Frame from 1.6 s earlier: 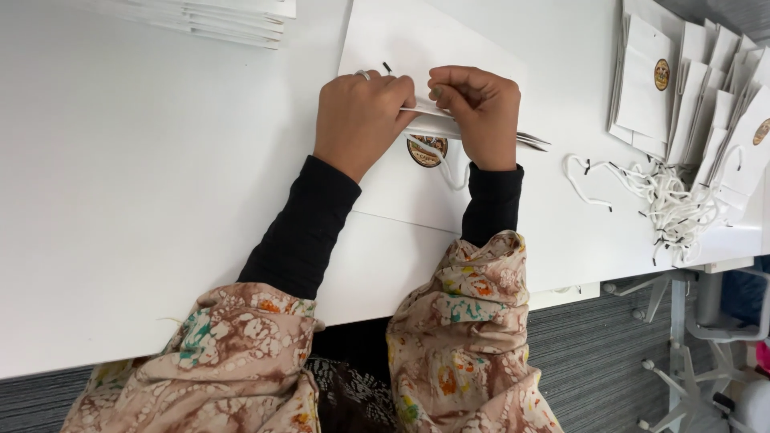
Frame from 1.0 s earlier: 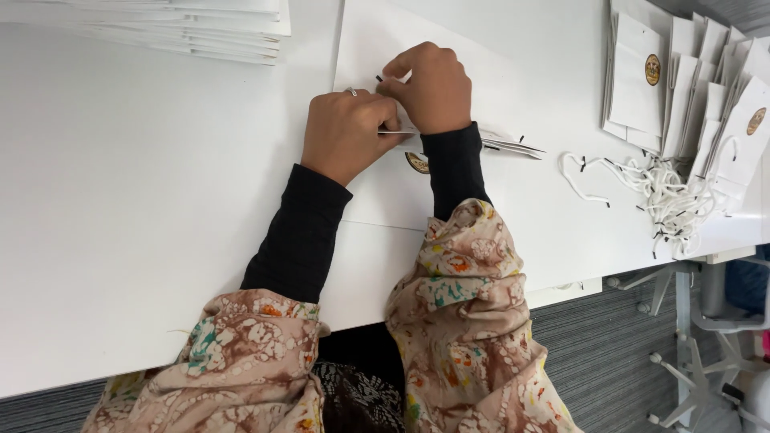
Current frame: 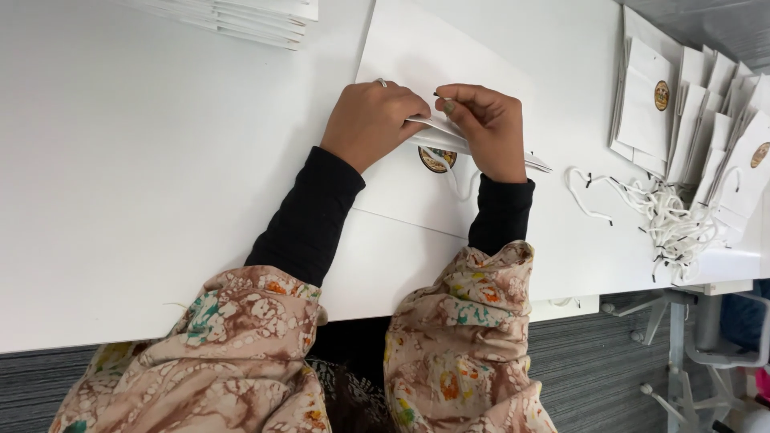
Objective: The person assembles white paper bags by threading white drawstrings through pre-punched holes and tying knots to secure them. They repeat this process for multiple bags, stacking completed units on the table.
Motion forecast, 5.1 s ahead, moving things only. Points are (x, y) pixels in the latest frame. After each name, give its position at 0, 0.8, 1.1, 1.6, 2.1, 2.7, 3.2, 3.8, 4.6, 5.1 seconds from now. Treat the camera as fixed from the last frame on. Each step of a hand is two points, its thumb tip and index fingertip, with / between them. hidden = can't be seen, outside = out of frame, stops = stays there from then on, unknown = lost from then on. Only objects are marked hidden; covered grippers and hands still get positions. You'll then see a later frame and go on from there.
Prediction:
white drawstring with black tips: (446, 103) (445, 113) (438, 111) (439, 112) (451, 113) (477, 122) (472, 119) (475, 121) (475, 123) (502, 121)
left hand: (425, 120)/(417, 115) (427, 124)/(420, 113) (429, 125)/(417, 113) (428, 131)/(427, 99) (432, 112)/(433, 81) (422, 103)/(427, 103) (429, 103)/(418, 107) (433, 109)/(426, 110) (437, 114)/(434, 106) (434, 115)/(422, 118)
right hand: (446, 101)/(439, 90) (446, 111)/(460, 103) (445, 108)/(464, 102) (445, 108)/(462, 103) (454, 121)/(464, 98) (456, 115)/(469, 98) (452, 117)/(465, 100) (449, 118)/(453, 106) (441, 117)/(452, 112) (544, 126)/(564, 123)

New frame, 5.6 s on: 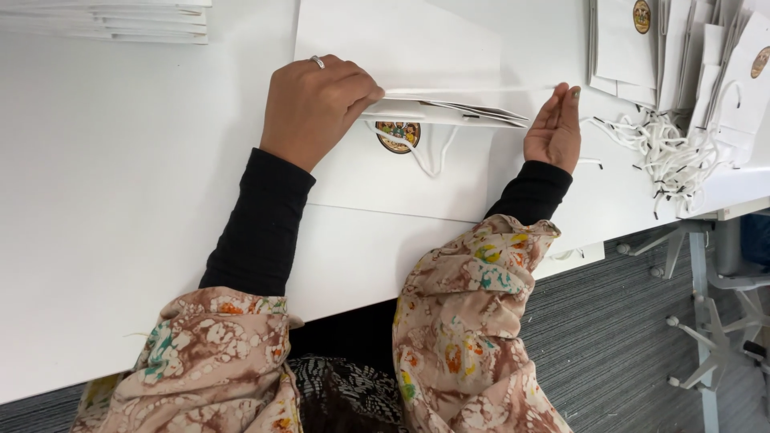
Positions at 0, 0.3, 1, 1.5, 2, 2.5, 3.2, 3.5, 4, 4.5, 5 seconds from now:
white paper bag with round logo: (395, 142) (395, 138) (387, 132) (387, 133) (385, 134) (381, 133) (373, 132) stops
white drawstring with black tips: (472, 90) (468, 77) (465, 67) (461, 61) (449, 62) (446, 64) (433, 58) (430, 60) (430, 64) (434, 70) (432, 75)
left hand: (377, 87)/(365, 95) (378, 83)/(367, 88) (390, 88)/(399, 89) (398, 91)/(402, 93) (422, 99)/(395, 110) (414, 107)/(406, 91) (411, 105)/(400, 89) stops
right hand: (578, 91)/(572, 86) (580, 79)/(574, 58) (517, 53)/(520, 52) (502, 54)/(511, 56) (477, 73)/(484, 64) (469, 96)/(470, 73) (459, 88)/(462, 79) (462, 85)/(468, 72) (458, 90)/(468, 70) (455, 88)/(469, 61) (432, 104)/(454, 53)

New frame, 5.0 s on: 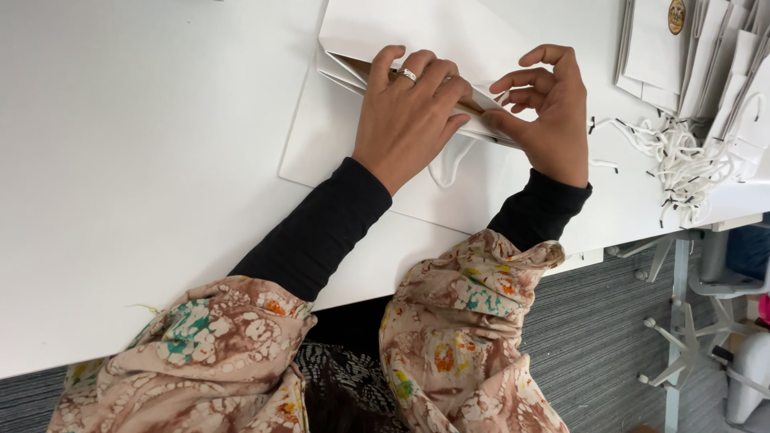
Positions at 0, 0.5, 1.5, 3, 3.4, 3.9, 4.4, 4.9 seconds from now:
white paper bag with round logo: (415, 132) (415, 135) (420, 134) (424, 134) (423, 134) (426, 132) (433, 139) (452, 153)
white drawstring with black tips: (496, 84) (498, 78) (504, 68) (510, 69) (510, 70) (508, 65) (513, 89) (515, 4)
left hand: (467, 114)/(458, 94) (468, 115)/(458, 89) (473, 113)/(465, 81) (472, 112)/(468, 81) (472, 112)/(466, 82) (474, 107)/(464, 89) (496, 99)/(485, 62) (507, 99)/(500, 82)
right hand: (488, 115)/(527, 66) (503, 110)/(535, 33) (515, 112)/(520, 110) (508, 119)/(514, 121) (510, 119)/(515, 123) (518, 116)/(532, 115) (522, 93)/(533, 77) outside

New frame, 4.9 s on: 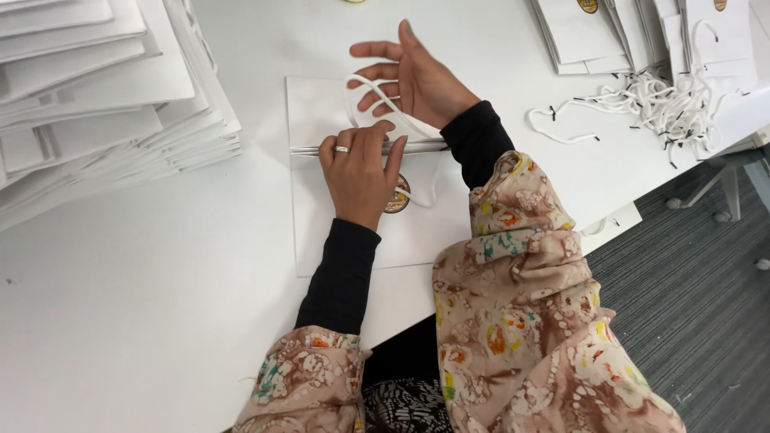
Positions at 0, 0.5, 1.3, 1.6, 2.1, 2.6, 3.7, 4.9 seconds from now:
white paper bag with round logo: (385, 186) (383, 191) (390, 207) (376, 207) (392, 212) (503, 101) outside outside
white drawstring with black tips: (367, 84) (399, 83) (372, 101) (351, 105) (386, 109) outside outside hidden
left hand: (401, 135)/(387, 128) (366, 147)/(378, 119) (344, 159)/(289, 128) (338, 153)/(274, 123) (352, 153)/(294, 112) (305, 114)/(295, 112) (325, 117)/(301, 96) (371, 144)/(364, 130)
right hand: (404, 33)/(349, 63) (414, 86)/(415, 52) (431, 134)/(463, 116) (442, 129)/(466, 118) (462, 181)/(468, 139) (573, 89)/(587, 53) outside (542, 104)/(584, 82)

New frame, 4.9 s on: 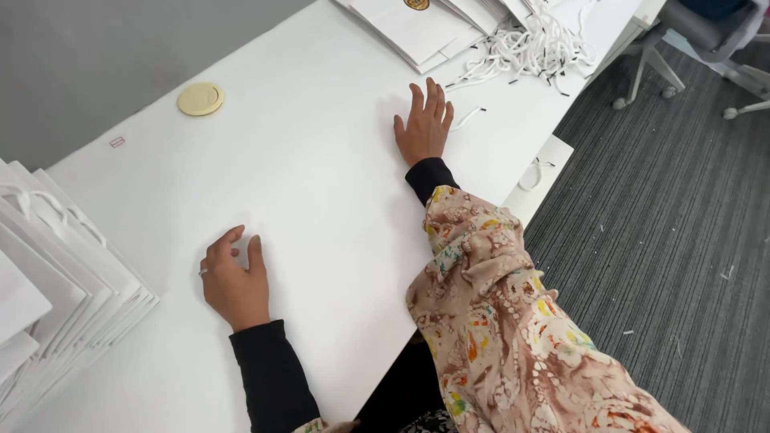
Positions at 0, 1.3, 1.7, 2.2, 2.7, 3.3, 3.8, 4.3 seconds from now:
white paper bag with round logo: (409, 20) (409, 20) (409, 20) (442, 3) (443, 13) (398, 36) (333, 93) (314, 119)
white paper bag with round logo: hidden outside outside outside outside (337, 25) (263, 93) (317, 128)
left hand: (252, 241)/(240, 233) (267, 223)/(254, 215) (266, 224)/(254, 216) (262, 223)/(251, 217) (262, 227)/(250, 220) stops
right hand: (398, 117)/(414, 84) (441, 47)/(452, 49) (452, 29)/(469, 27) (462, 44)/(481, 45) (469, 45)/(465, 50) (399, 81)/(400, 83) (356, 136)/(361, 141) (341, 159)/(347, 165)

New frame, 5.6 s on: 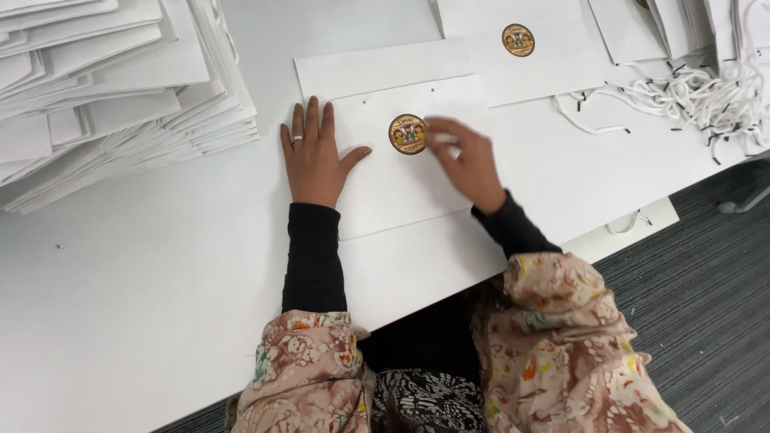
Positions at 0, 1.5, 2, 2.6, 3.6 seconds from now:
white drawstring with black tips: (581, 127) (579, 109) (575, 109) (610, 126) (401, 122)
left hand: (371, 152)/(329, 107) (374, 146)/(340, 110) (372, 145)/(340, 110) (372, 146)/(340, 111) (388, 141)/(383, 135)
right hand: (429, 139)/(426, 121) (588, 113)/(587, 119) (589, 116)/(590, 122) (563, 99)/(566, 107) (440, 110)/(444, 109)

